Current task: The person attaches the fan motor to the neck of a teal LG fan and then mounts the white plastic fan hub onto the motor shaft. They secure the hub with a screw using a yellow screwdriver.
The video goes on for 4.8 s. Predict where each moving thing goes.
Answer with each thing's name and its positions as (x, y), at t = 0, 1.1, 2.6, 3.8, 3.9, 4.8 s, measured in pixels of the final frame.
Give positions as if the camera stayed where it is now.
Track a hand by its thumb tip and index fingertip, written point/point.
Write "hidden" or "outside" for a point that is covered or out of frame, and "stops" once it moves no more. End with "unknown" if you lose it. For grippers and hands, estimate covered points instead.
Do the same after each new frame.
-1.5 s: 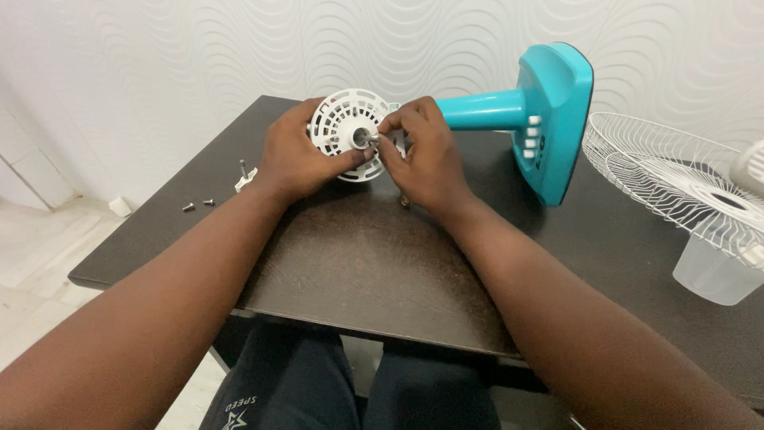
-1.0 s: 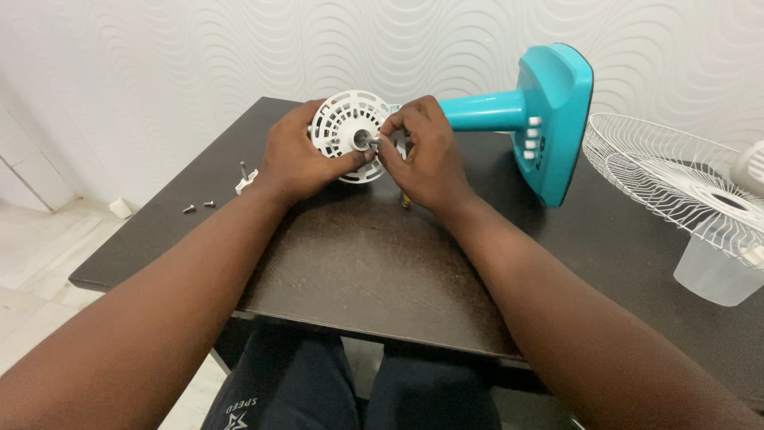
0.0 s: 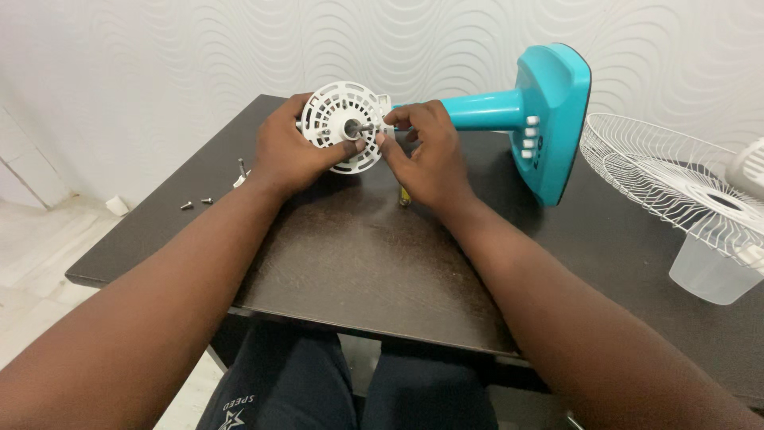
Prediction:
yellow screwdriver: (403, 193) (403, 193) hidden (394, 167) (391, 163) (394, 136)
left hand: (360, 148)/(327, 101) (363, 157)/(336, 106) (353, 145)/(316, 100) (343, 146)/(304, 100) stops
right hand: (381, 139)/(389, 120) (379, 136)/(390, 123) (372, 150)/(367, 124) (398, 180)/(402, 155) (397, 176)/(404, 154) (393, 136)/(395, 125)

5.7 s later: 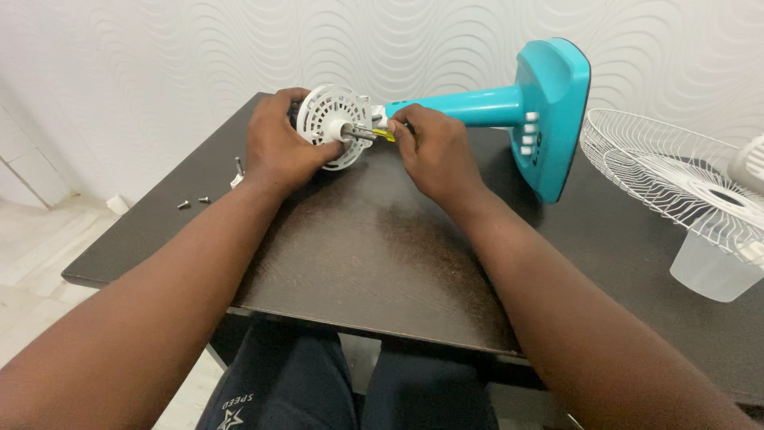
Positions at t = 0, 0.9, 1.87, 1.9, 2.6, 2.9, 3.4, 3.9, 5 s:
fan motor with round white slotted hub: (332, 125) (340, 123) (350, 134) (350, 133) (351, 134) (352, 135) (349, 133) (347, 129) (331, 119)
left hand: (338, 147)/(306, 100) (352, 146)/(311, 102) (356, 157)/(329, 105) (356, 156)/(329, 104) (359, 158)/(331, 105) (359, 157)/(330, 108) (356, 157)/(326, 109) (356, 154)/(322, 106) (343, 140)/(300, 96)
right hand: (389, 122)/(393, 122) (380, 132)/(386, 120) (383, 141)/(381, 126) (385, 141)/(381, 126) (383, 146)/(380, 126) (379, 152)/(376, 126) (388, 152)/(380, 126) (383, 148)/(391, 116) (385, 138)/(396, 123)

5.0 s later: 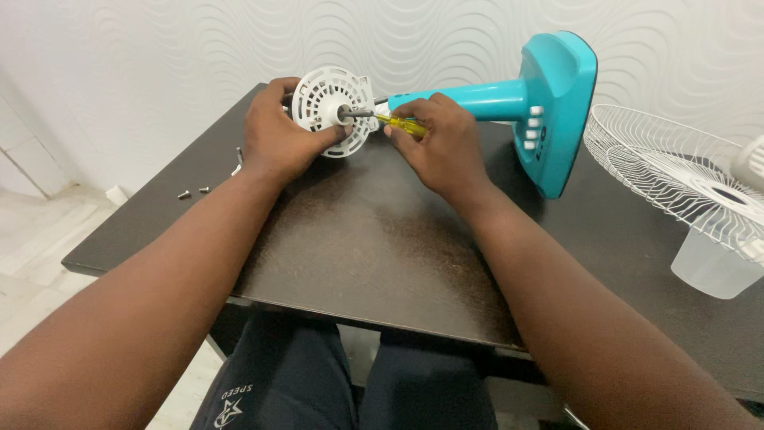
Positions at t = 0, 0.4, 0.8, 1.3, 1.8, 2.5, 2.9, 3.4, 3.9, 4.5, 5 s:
fan motor with round white slotted hub: (333, 111) (335, 114) (334, 111) (348, 122) (341, 111) (335, 100) (345, 107) (352, 112) (350, 111) (348, 109) (347, 106)
yellow screwdriver: (395, 122) (407, 134) (398, 103) (371, 118) (411, 80) (454, 85) (445, 93) (447, 93) (445, 90) (442, 93) (441, 94)
left hand: (345, 132)/(302, 87) (346, 135)/(307, 88) (347, 132)/(303, 87) (360, 145)/(331, 97) (352, 133)/(321, 91) (348, 113)/(310, 77) (359, 122)/(319, 56) (370, 136)/(331, 62) (364, 127)/(321, 63) (361, 127)/(315, 77) (364, 126)/(304, 92)
right hand: (388, 131)/(399, 115) (381, 128)/(396, 132) (381, 109)/(411, 123) (384, 132)/(378, 112) (395, 101)/(401, 102) (428, 92)/(428, 100) (426, 99)/(408, 101) (429, 98)/(412, 104) (427, 96)/(413, 103) (418, 103)/(409, 105) (419, 102)/(406, 107)

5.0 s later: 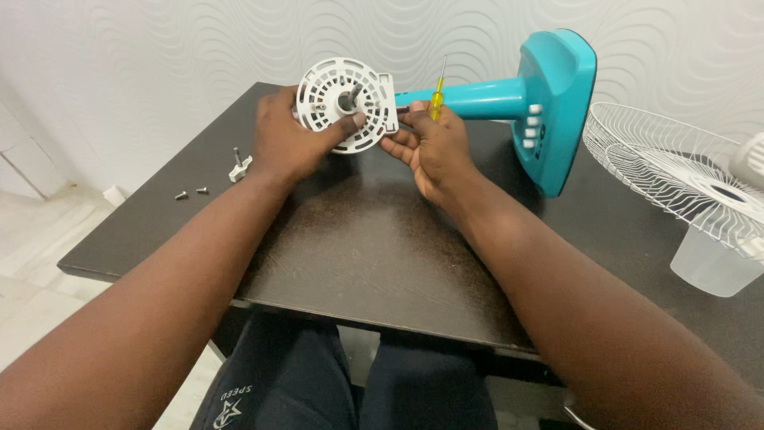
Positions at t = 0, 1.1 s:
fan motor with round white slotted hub: (344, 105) (349, 121)
left hand: (361, 125)/(301, 91) (360, 145)/(330, 89)
right hand: (417, 102)/(404, 106) (416, 107)/(423, 108)

